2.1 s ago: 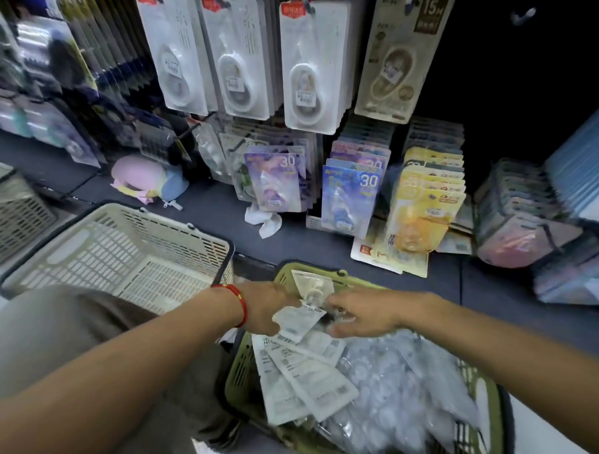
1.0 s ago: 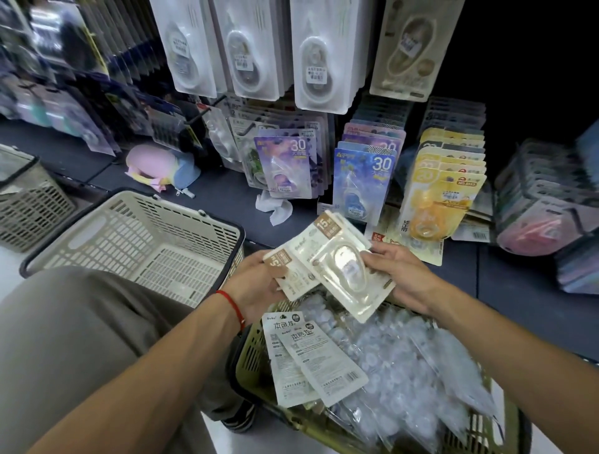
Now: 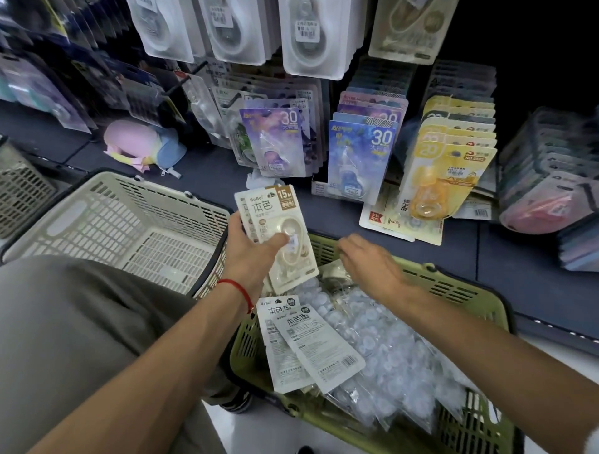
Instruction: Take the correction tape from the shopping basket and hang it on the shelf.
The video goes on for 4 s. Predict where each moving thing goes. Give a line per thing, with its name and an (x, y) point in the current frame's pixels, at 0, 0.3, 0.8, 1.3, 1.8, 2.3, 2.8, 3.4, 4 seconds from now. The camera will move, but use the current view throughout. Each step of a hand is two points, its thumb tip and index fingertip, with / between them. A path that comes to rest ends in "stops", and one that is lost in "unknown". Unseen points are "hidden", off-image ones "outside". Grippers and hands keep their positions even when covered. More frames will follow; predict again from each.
beige correction tape pack: (245, 213) (243, 204) (240, 180) (312, 140) outside outside (310, 54) (360, 62) (419, 22)
beige correction tape pack: (283, 238) (280, 229) (279, 207) (350, 178) (314, 24) (283, 14) outside outside hidden
beige correction tape pack: (334, 273) (334, 273) (337, 253) (424, 175) outside outside hidden hidden hidden
left hand: (286, 237)/(261, 213) (283, 226)/(257, 204) (281, 202)/(253, 180) (361, 167)/(346, 129) (326, 12)/outside outside (320, 43)/outside (355, 51)/outside (354, 78)/outside
right hand: (347, 256)/(340, 250) (361, 278)/(332, 260) (376, 263)/(363, 249) (449, 197)/(449, 176) (478, 7)/outside (435, 26)/(474, 3) (412, 29)/(443, 4) (373, 72)/(388, 50) (435, 10)/outside

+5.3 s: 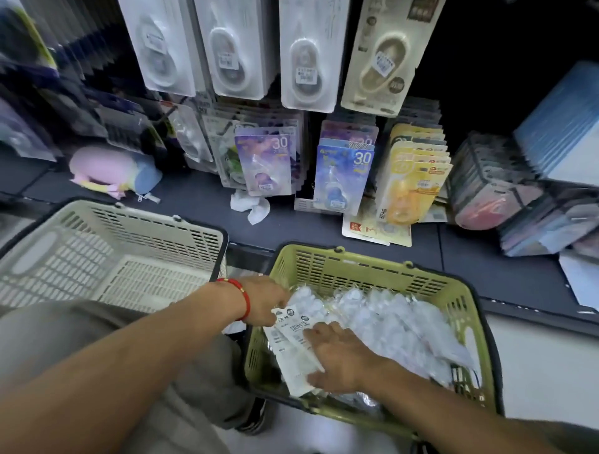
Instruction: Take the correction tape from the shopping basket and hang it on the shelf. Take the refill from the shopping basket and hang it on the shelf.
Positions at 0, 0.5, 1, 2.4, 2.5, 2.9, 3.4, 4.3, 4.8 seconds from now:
beige correction tape pack: (301, 335) (298, 266) (281, 233) (306, 56) (321, 65) (386, 80) (386, 56) stops
beige correction tape pack: (290, 365) (290, 365) (333, 316) (403, 58) (406, 36) hidden hidden hidden hidden
clear refill pack with yellow label: hidden hidden hidden hidden hidden hidden hidden (445, 336) (438, 317)
left hand: (273, 317)/(284, 304) (299, 280)/(296, 270) (280, 238)/(275, 222) (310, 51)/(284, 30) (329, 62)/(301, 34) (377, 97)/(360, 36) (355, 109)/(359, 62) (332, 246)/(345, 224) (356, 335)/(365, 316)
right hand: (307, 376)/(307, 331) (314, 275)/(311, 271) (340, 304)/(332, 313) (408, 79)/(437, 60) (406, 77)/(426, 54) (403, 66)/(416, 50) (397, 94)/(439, 39) (408, 293)/(402, 280) (450, 332)/(449, 317)

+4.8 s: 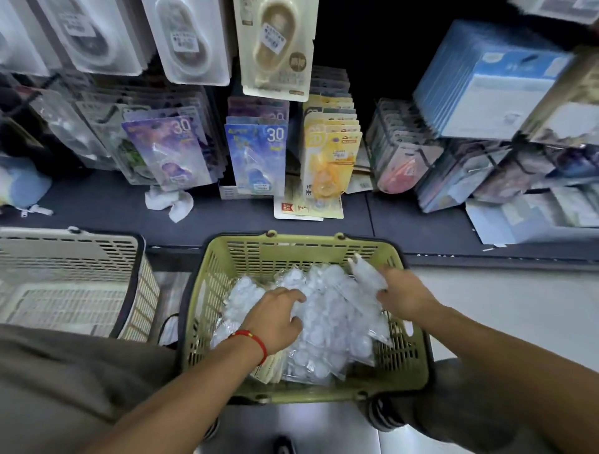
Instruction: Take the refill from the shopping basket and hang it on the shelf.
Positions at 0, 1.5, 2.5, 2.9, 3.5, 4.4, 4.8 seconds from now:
clear refill pack with yellow label: (371, 281) (367, 257) (357, 244) (382, 116) (388, 25) (387, 25) outside
clear refill pack with yellow label: hidden (282, 273) (308, 247) (304, 138) (262, 73) (267, 73) (316, 106)
left hand: (297, 315)/(305, 295) (278, 283)/(280, 265) (305, 249)/(290, 228) (305, 129)/(290, 99) (262, 59)/(235, 23) (262, 58)/(243, 21) (309, 95)/(277, 56)
right hand: (383, 292)/(381, 278) (385, 265)/(372, 268) (356, 224)/(350, 236) (374, 97)/(376, 114) (404, 9)/(383, 21) (402, 1)/(385, 19) (326, 87)/(317, 89)

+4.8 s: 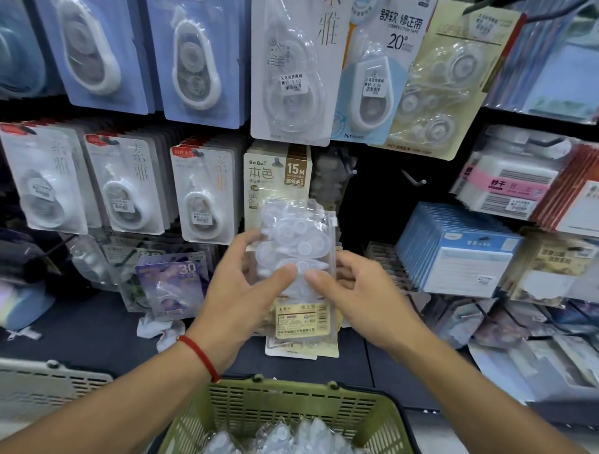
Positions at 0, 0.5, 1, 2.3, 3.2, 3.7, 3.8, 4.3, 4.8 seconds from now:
clear refill pack with yellow label: (302, 276) (355, 241) (355, 231) (335, 167) hidden hidden hidden hidden hidden
clear refill pack with yellow label: hidden (271, 253) (264, 252) (352, 235) (333, 167) hidden hidden hidden hidden
clear refill pack with yellow label: hidden hidden hidden (270, 260) (354, 231) (337, 216) (337, 216) (329, 171) (323, 223)
left hand: (296, 270)/(272, 236) (272, 248)/(258, 224) (264, 243)/(252, 221) (262, 256)/(251, 217) (323, 288)/(321, 234) (289, 277)/(300, 233) (276, 268)/(287, 222) (255, 274)/(287, 217) (222, 412)/(257, 380)
right hand: (308, 272)/(303, 264) (364, 225)/(357, 229) (377, 216)/(356, 227) (376, 234)/(362, 241) (368, 227)/(354, 233) (352, 250)/(368, 228) (346, 258)/(350, 225) (331, 229)/(321, 184) (325, 347)/(322, 346)

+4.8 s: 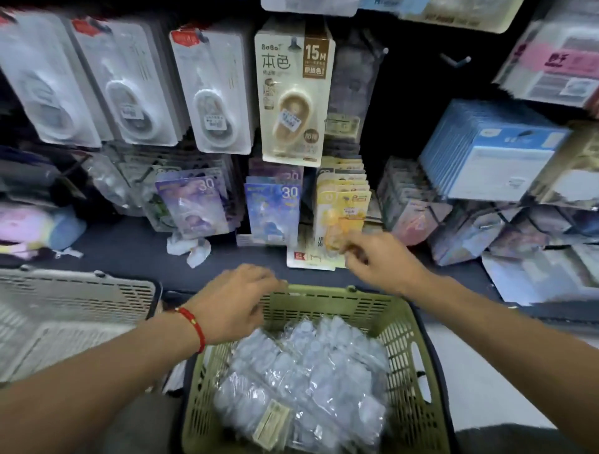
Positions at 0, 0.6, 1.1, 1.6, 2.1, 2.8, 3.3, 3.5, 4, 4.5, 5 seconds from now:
clear refill pack with yellow label: hidden hidden hidden hidden hidden hidden (341, 343) (337, 344) (348, 230) (388, 128) (385, 129)
clear refill pack with yellow label: hidden hidden hidden hidden (334, 342) (309, 325) (280, 340) (282, 333) (306, 226) (301, 154) (290, 157)
clear refill pack with yellow label: hidden hidden (311, 335) (293, 340) (256, 331) (269, 323) hidden hidden hidden hidden hidden
left hand: (255, 304)/(283, 281) (276, 362)/(284, 343) (311, 336)/(306, 321) (298, 346)/(290, 325) (261, 334)/(251, 315) (275, 320)/(267, 317) (294, 352)/(270, 329) (297, 348)/(275, 320) (327, 248)/(294, 204) (310, 155)/(271, 103) (293, 154)/(248, 95)
right hand: (346, 251)/(343, 251) (334, 397)/(331, 352) (333, 342)/(334, 336) (336, 311)/(339, 311) (356, 359)/(347, 340) (338, 350)/(325, 332) (361, 359)/(362, 339) (328, 328)/(325, 330) (353, 225)/(350, 221) (406, 109)/(400, 107) (399, 109)/(394, 111)

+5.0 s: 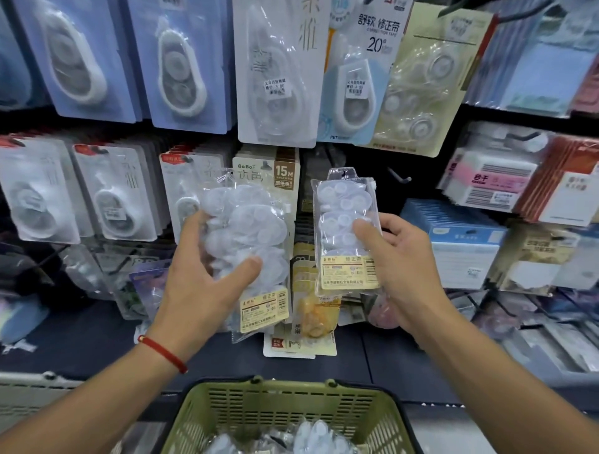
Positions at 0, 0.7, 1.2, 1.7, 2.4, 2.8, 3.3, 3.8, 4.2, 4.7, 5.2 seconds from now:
clear refill pack with yellow label: (346, 234) (347, 227) (334, 215) (334, 215) hidden hidden hidden hidden hidden hidden hidden
clear refill pack with yellow label: (258, 264) (258, 264) (267, 267) (320, 254) (346, 229) (340, 234) (327, 187) hidden hidden hidden hidden
clear refill pack with yellow label: hidden hidden hidden (257, 250) (253, 248) (254, 249) (310, 256) (341, 233) (326, 199) hidden hidden
clear refill pack with yellow label: hidden hidden hidden hidden hidden hidden (251, 259) (248, 257) (276, 264) (334, 238) (328, 218)
left hand: (261, 261)/(223, 208) (262, 258)/(224, 206) (268, 264)/(236, 216) (264, 256)/(243, 226) (255, 251)/(235, 222) (256, 251)/(237, 219) (275, 259)/(252, 230) (261, 260)/(245, 225) (281, 272)/(270, 237) (298, 291)/(298, 240) (288, 289)/(293, 241)
right hand: (356, 220)/(352, 220) (357, 213)/(352, 211) (346, 233)/(356, 225) (322, 244)/(321, 244) (360, 229)/(349, 237) (358, 230)/(352, 222) (318, 246)/(314, 247) (354, 217)/(345, 235) (305, 257)/(306, 252) (356, 221)/(345, 232) (346, 245)/(356, 220)

